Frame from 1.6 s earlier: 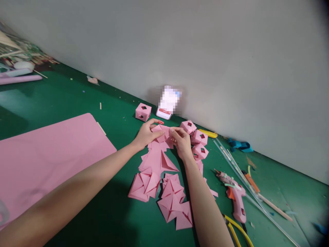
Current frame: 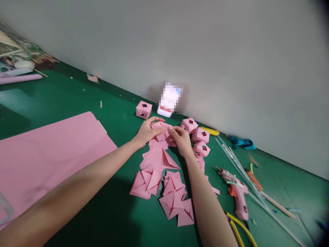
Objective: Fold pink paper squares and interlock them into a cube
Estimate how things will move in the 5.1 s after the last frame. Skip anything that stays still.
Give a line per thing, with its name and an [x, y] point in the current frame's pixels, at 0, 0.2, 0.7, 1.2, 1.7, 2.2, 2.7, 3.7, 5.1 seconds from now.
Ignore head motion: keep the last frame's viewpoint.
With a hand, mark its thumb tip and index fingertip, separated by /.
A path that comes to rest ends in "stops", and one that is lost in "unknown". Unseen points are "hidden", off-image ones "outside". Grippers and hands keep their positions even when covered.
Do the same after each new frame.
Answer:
left hand: [164, 129]/[164, 122] [165, 129]/[164, 122] [164, 128]/[161, 119] [162, 126]/[160, 119] [165, 131]/[164, 122] [162, 124]/[158, 117] [165, 130]/[163, 120] stops

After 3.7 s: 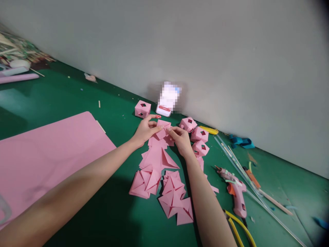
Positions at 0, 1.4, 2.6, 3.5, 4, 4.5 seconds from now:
left hand: [164, 127]/[160, 118] [165, 128]/[162, 120] [166, 129]/[163, 122] [167, 131]/[164, 124] [166, 132]/[164, 123] [163, 128]/[161, 121]

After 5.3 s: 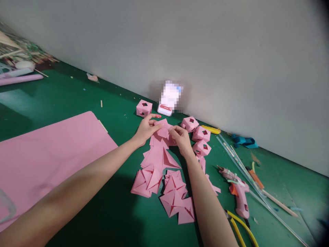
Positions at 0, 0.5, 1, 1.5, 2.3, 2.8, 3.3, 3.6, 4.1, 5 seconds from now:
left hand: [164, 125]/[161, 118] [164, 126]/[161, 118] [165, 126]/[162, 118] [167, 128]/[164, 120] [167, 131]/[166, 122] [166, 133]/[166, 126] [164, 129]/[163, 122] [163, 129]/[163, 121] [162, 127]/[160, 119] [165, 126]/[161, 118]
right hand: [169, 128]/[169, 133] [178, 123]/[174, 129] [169, 128]/[168, 130] [169, 128]/[171, 133] [171, 127]/[171, 130] [172, 125]/[173, 133] [169, 128]/[171, 134] [169, 130]/[170, 135] [168, 129]/[169, 135] [177, 119]/[173, 121]

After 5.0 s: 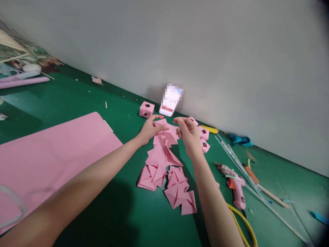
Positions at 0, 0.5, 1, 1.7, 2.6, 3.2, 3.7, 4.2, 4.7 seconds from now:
folded pink paper square: [160, 126] [160, 127] [159, 154] [157, 187] stops
diagonally creased pink paper: [172, 158] [172, 158] [172, 158] [176, 145] [169, 137] [168, 138] [167, 137] [168, 137] [170, 136]
left hand: [167, 126]/[163, 118] [167, 129]/[166, 120] [163, 166]/[171, 150] [171, 158]/[176, 134] [170, 139]/[167, 128] [167, 139]/[165, 126] [168, 134]/[166, 126] [169, 135]/[166, 130] [171, 136]/[170, 129]

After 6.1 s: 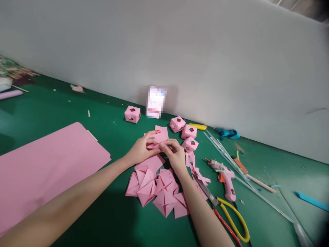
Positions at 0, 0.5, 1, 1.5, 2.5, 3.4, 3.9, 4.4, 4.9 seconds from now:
left hand: [162, 150]/[159, 134] [162, 150]/[160, 136] [162, 151]/[162, 138] [163, 151]/[162, 140] [162, 150]/[160, 141] [161, 143]/[155, 135] [161, 143]/[155, 136] stops
right hand: [161, 144]/[161, 145] [162, 144]/[162, 146] [163, 143]/[162, 145] [162, 144]/[162, 145] [162, 143]/[162, 144] [162, 143]/[163, 147] [164, 142]/[166, 147] [167, 141]/[167, 146] [168, 140]/[166, 141]

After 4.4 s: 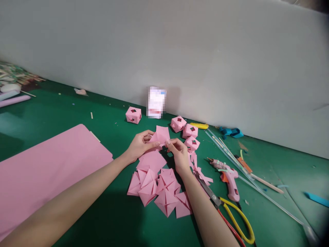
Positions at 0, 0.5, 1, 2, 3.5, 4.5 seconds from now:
left hand: [161, 144]/[157, 137] [160, 143]/[157, 138] [160, 144]/[154, 132] [160, 142]/[152, 126] [163, 145]/[159, 148] [160, 145]/[156, 148]

